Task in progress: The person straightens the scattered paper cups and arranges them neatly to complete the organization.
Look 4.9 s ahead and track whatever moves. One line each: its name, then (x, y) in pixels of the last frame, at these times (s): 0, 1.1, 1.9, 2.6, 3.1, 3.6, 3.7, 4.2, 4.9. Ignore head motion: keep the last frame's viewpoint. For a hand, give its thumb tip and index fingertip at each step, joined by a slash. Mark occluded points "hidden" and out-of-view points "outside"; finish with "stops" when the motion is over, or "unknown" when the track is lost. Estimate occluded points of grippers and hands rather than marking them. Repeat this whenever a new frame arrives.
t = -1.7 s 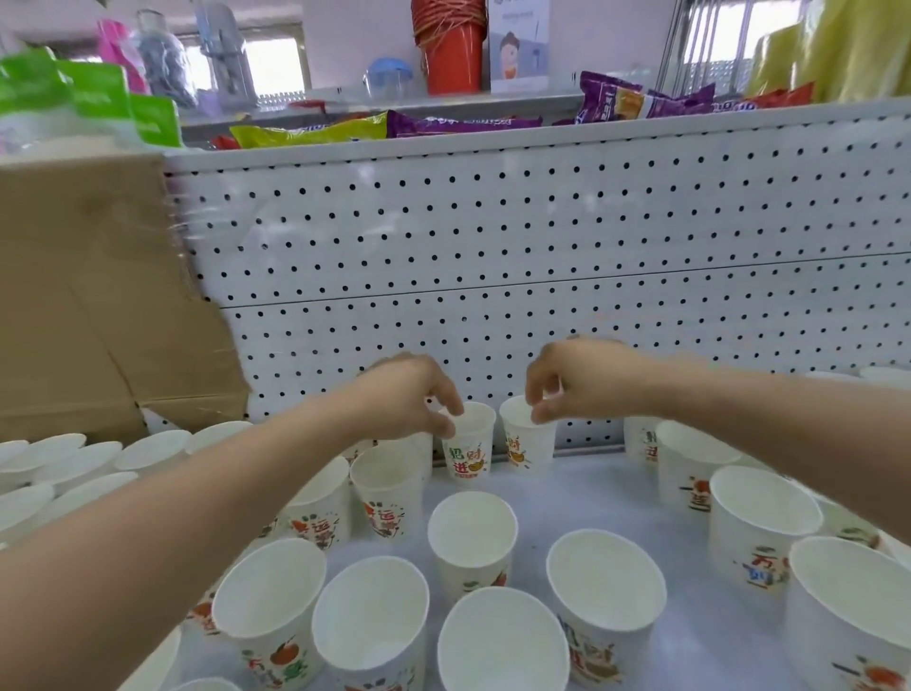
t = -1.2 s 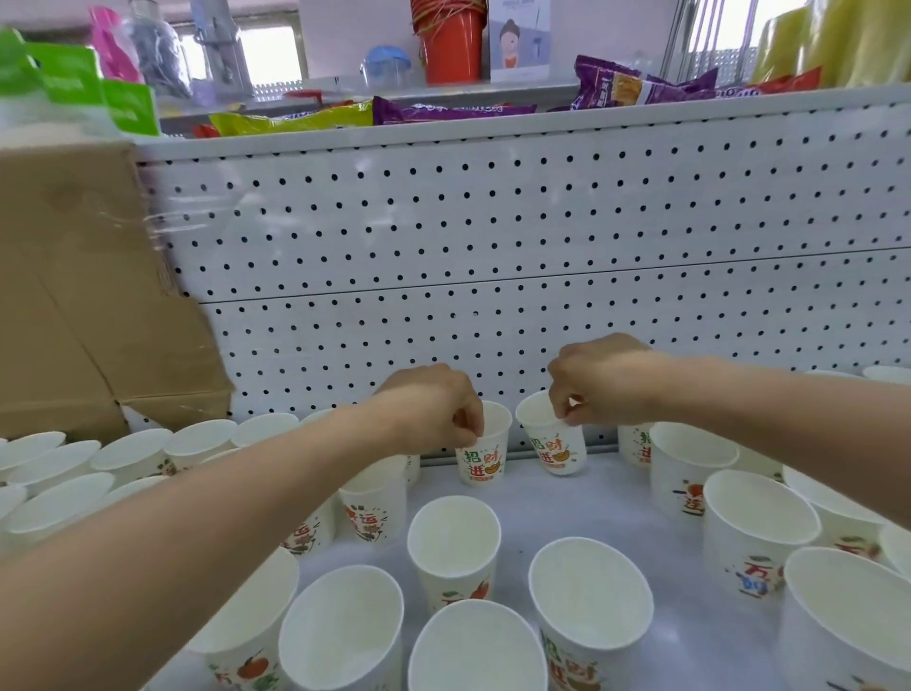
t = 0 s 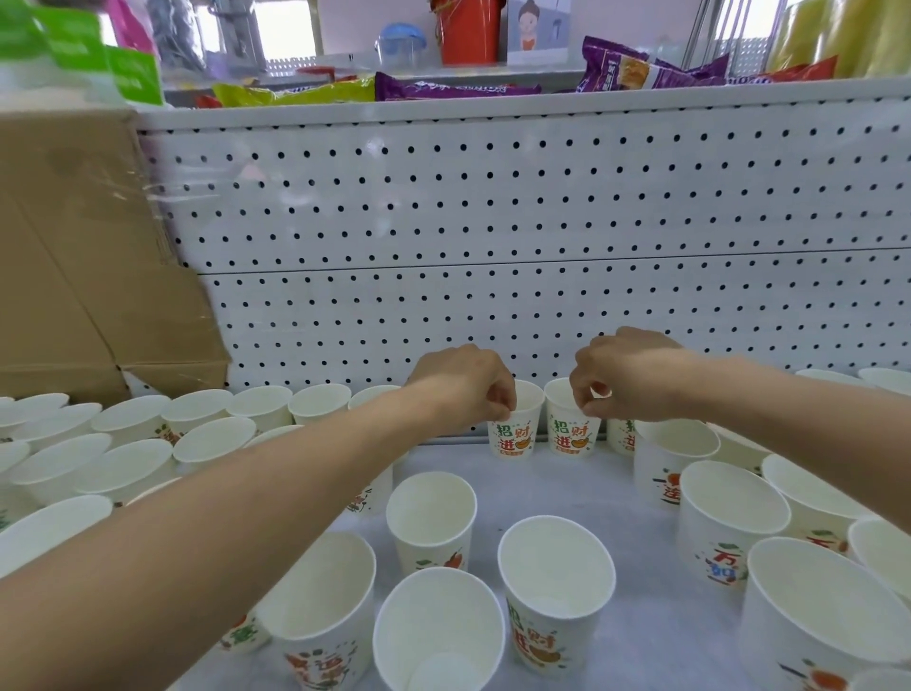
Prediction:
white paper cup with green and red characters: (515, 419) (499, 426) stops
white paper cup with green and red characters: (572, 419) (552, 427) (552, 427) (552, 427) (552, 427) (552, 427) (552, 427) hidden hidden
white paper cup with red characters: hidden (391, 420) (446, 422) (446, 419) (517, 414) stops
white paper cup with red characters: hidden (328, 407) (355, 409) (392, 406) stops
white paper cup with red characters: (369, 492) (369, 492) (369, 492) (369, 492) (369, 492) (380, 476) (390, 476) (475, 455) (505, 470)
white paper cup with green and red characters: (555, 591) (555, 591) (555, 591) (555, 591) (555, 591) (556, 578) (566, 542) (575, 480) (582, 473)
left hand: (507, 406)/(511, 403) (330, 416)/(331, 374) (367, 417)/(358, 379) (401, 414)/(389, 377) (372, 487)/(398, 438) (387, 486)/(381, 432) (406, 481)/(391, 432) (496, 459)/(453, 427) (538, 454)/(485, 410)
right hand: (584, 406)/(589, 410) (403, 406)/(401, 409) (456, 401)/(456, 405) (450, 408)/(453, 406) (479, 509)/(450, 476) (549, 630)/(484, 478) (556, 577)/(507, 449) (552, 490)/(545, 396) (572, 464)/(541, 382)

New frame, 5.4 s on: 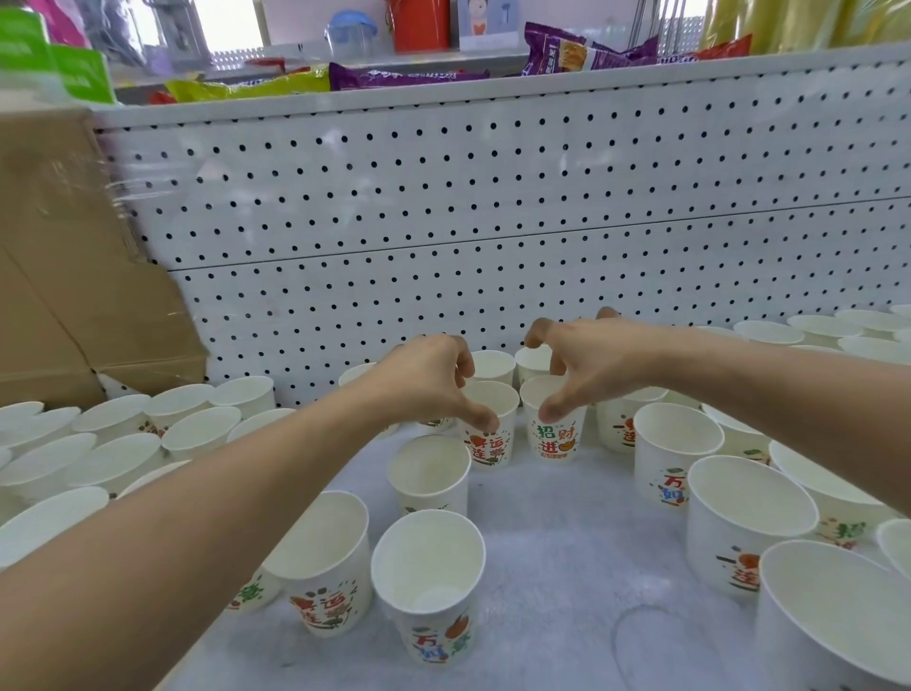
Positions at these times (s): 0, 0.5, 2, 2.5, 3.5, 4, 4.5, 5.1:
white paper cup with red characters: (488, 423) (471, 434) (471, 434) (471, 434) (471, 434) hidden hidden hidden
white paper cup with fruit print: (430, 474) (430, 474) (424, 434) stops
white paper cup with red characters: (320, 561) (320, 561) (357, 443) stops
white paper cup with fruit print: (430, 583) (430, 583) (430, 583) (430, 583) (406, 612) (542, 470) (581, 501) (616, 502)
white paper cup with fruit print: (251, 590) (251, 590) (251, 590) (251, 590) (232, 550) (390, 493) (493, 491) (507, 482)
left hand: (500, 427)/(471, 376) (478, 387)/(447, 355) (361, 443)/(354, 382) (355, 446)/(361, 384) (236, 596)/(286, 470) (412, 516)/(412, 430) (527, 486)/(492, 405) (539, 477)/(495, 413)
right hand: (532, 413)/(525, 340) (501, 386)/(505, 340) (394, 425)/(400, 368) (413, 424)/(408, 403) (390, 658)/(343, 510) (527, 483)/(517, 401) (554, 469)/(557, 403) (587, 472)/(582, 433)

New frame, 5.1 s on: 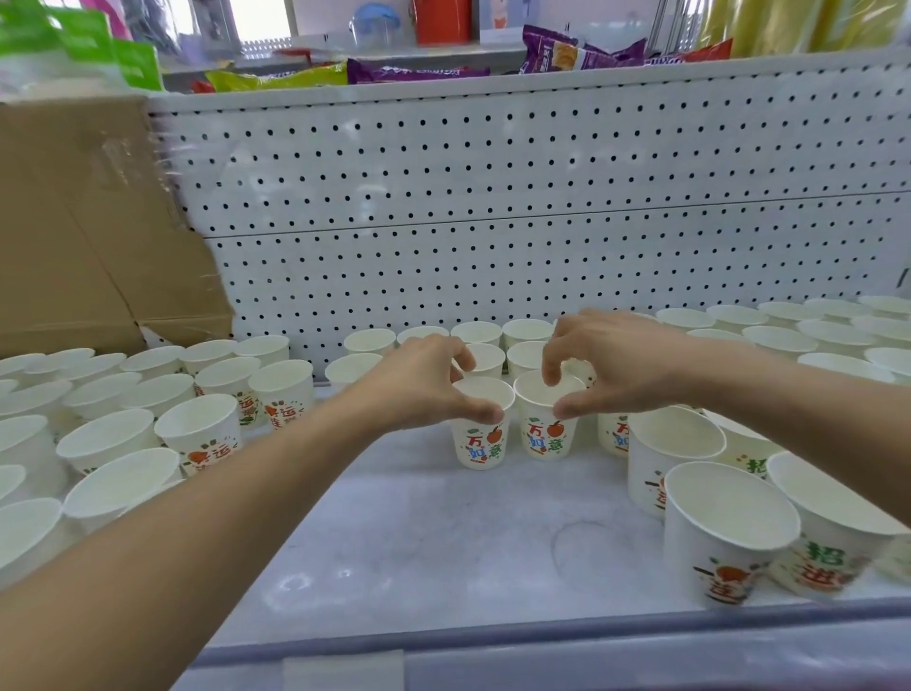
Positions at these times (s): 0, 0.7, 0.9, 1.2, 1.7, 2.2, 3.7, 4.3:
white paper cup with fruit print: (548, 415) (559, 414) (456, 458) stops
white paper cup with green and red characters: (185, 555) (185, 555) (185, 555) (185, 555) (188, 529) (486, 501) (576, 468) (580, 465)
white paper cup with green and red characters: (125, 492) (125, 492) (125, 492) (125, 492) (119, 503) (336, 510) (496, 478) (502, 469)
left hand: (504, 415)/(475, 366) (506, 409)/(477, 361) (507, 378)/(473, 347) (362, 458)/(351, 405) (94, 544)/(102, 514) (333, 490)/(344, 481) (524, 473)/(473, 393) (524, 454)/(474, 394)
right hand: (544, 412)/(545, 382) (562, 405)/(570, 404) (547, 411)/(532, 386) (415, 485)/(384, 404) (77, 600)/(171, 432) (451, 545)/(472, 445) (548, 461)/(562, 345) (557, 455)/(566, 354)

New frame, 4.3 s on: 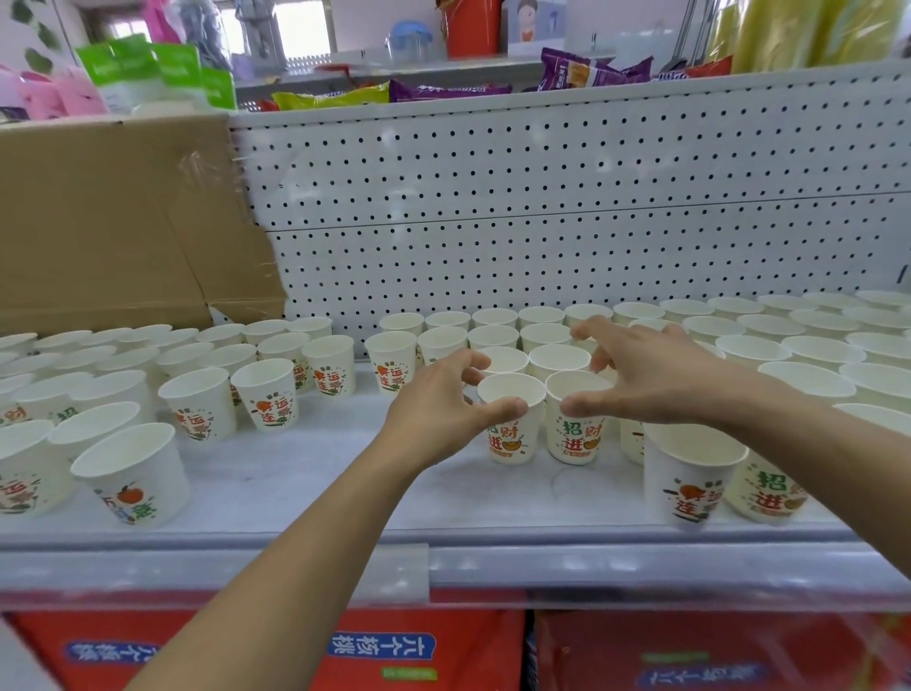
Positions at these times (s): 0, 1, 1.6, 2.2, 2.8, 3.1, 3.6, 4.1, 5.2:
white paper cup with green and red characters: (576, 416) hidden (579, 392) (579, 392) (579, 392) (579, 392) (579, 392) (579, 392) hidden
white paper cup with green and red characters: (511, 417) (509, 396) (509, 396) (509, 396) (509, 396) (509, 396) (509, 396) (509, 396) hidden
white paper cup with fruit print: (132, 474) (124, 470) (481, 463) (540, 467) (577, 469) (590, 466) (595, 465) (596, 467) hidden
white paper cup with green and red characters: (93, 430) (93, 440) (357, 472) (453, 465) (493, 467) (501, 468) (511, 466) (512, 462) (495, 443)
left hand: (528, 399)/(489, 356) (83, 460)/(77, 458) (377, 470)/(342, 470) (473, 496)/(442, 397) (515, 476)/(481, 392) (514, 467)/(486, 394) (515, 462)/(491, 395) (549, 496)/(487, 387) (266, 403)/(249, 355)
right hand: (555, 400)/(566, 324) (54, 490)/(120, 402) (434, 468)/(478, 392) (537, 487)/(547, 442) (597, 479)/(602, 461) (615, 468)/(612, 463) (632, 470)/(623, 464) (637, 471)/(628, 463) (307, 409)/(304, 383)

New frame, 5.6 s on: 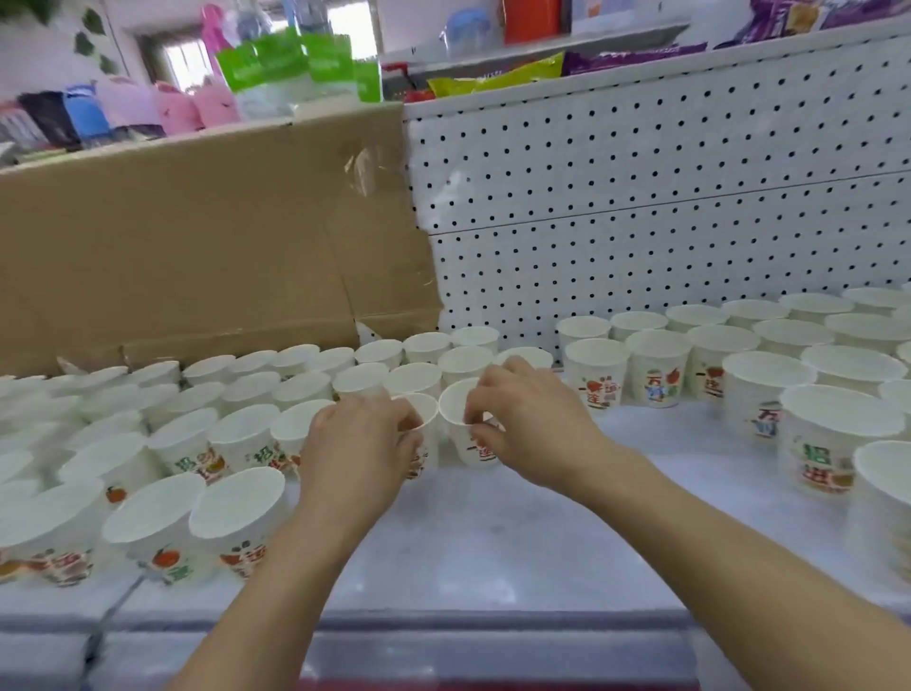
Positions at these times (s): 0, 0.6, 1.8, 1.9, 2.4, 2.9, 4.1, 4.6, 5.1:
white paper cup with orange and red print: (471, 422) (687, 425) (701, 399) (711, 401) (701, 404) (701, 404) (701, 404) hidden hidden
white paper cup with red characters: (414, 435) (608, 430) (636, 406) (639, 406) (629, 406) (629, 406) (629, 406) hidden hidden
white paper cup with orange and red print: (524, 360) (524, 360) (524, 360) (524, 360) (523, 385) (608, 333) (752, 458) (766, 462) (766, 462)
white paper cup with red characters: hidden (419, 397) (419, 397) (419, 397) (462, 388) (527, 373) (669, 461) (664, 451) (664, 451)
white paper cup with orange and red print: hidden (476, 385) (476, 385) (476, 385) (476, 385) (476, 385) (476, 385) (476, 385) (455, 410)
left hand: (421, 425)/(419, 421) (624, 422)/(627, 414) (635, 402)/(625, 397) (638, 397)/(620, 379) (472, 369)/(474, 357) (531, 372)/(526, 367) (680, 456)/(677, 439) (566, 449)/(551, 378) (281, 430)/(290, 437)
right hand: (468, 412)/(462, 407) (699, 411)/(697, 412) (702, 399)/(717, 397) (687, 396)/(688, 381) (522, 372)/(518, 367) (630, 338)/(615, 338) (768, 444)/(745, 436) (588, 433)/(559, 393) (471, 390)/(472, 395)

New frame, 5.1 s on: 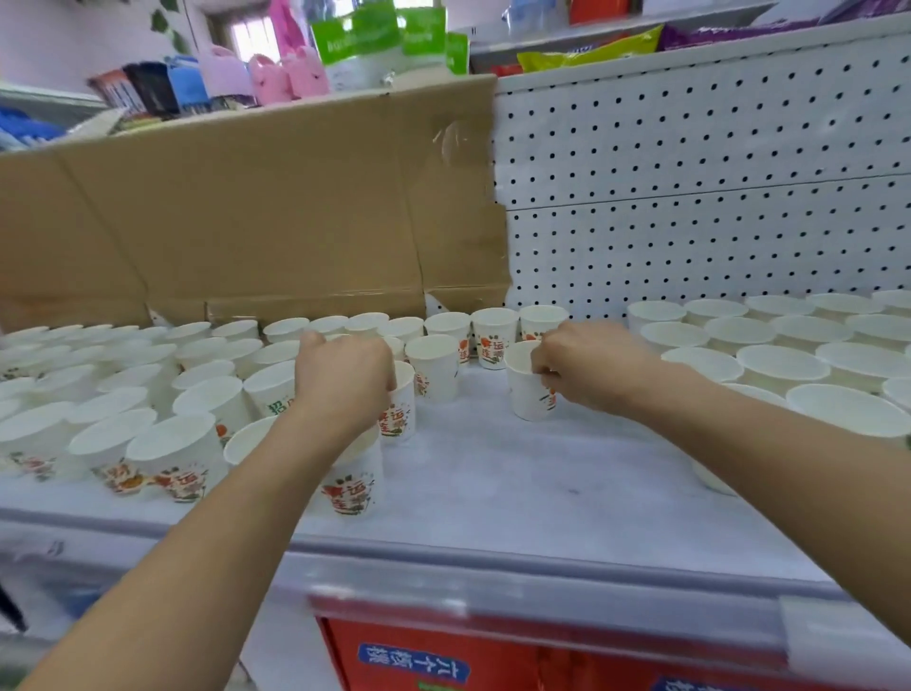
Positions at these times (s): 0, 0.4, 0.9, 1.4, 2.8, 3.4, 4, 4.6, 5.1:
white paper cup with orange and red print: (531, 379) (637, 384) outside outside outside outside hidden hidden hidden
white paper cup with red characters: (394, 400) (512, 390) (818, 500) (840, 517) (832, 514) (828, 506) hidden hidden hidden
white paper cup with orange and red print: (542, 321) (542, 321) (542, 321) (542, 321) (542, 321) (542, 321) (541, 335) (581, 335) (592, 333)
white paper cup with orange and red print: (494, 336) (494, 336) (494, 336) (494, 336) (494, 336) (494, 336) (495, 338) (531, 339) (543, 336)
left hand: (369, 383)/(376, 391) (514, 374)/(516, 374) (869, 521)/(841, 511) (891, 538)/(843, 460) (830, 502)/(754, 420) (615, 414)/(584, 348) (499, 322)/(489, 299) (543, 326)/(520, 304) (557, 318)/(533, 294)
right hand: (550, 360)/(549, 366) (671, 369)/(663, 373) outside outside outside (806, 407)/(747, 358) (522, 310)/(548, 291) (551, 314)/(580, 296) (562, 316)/(584, 293)

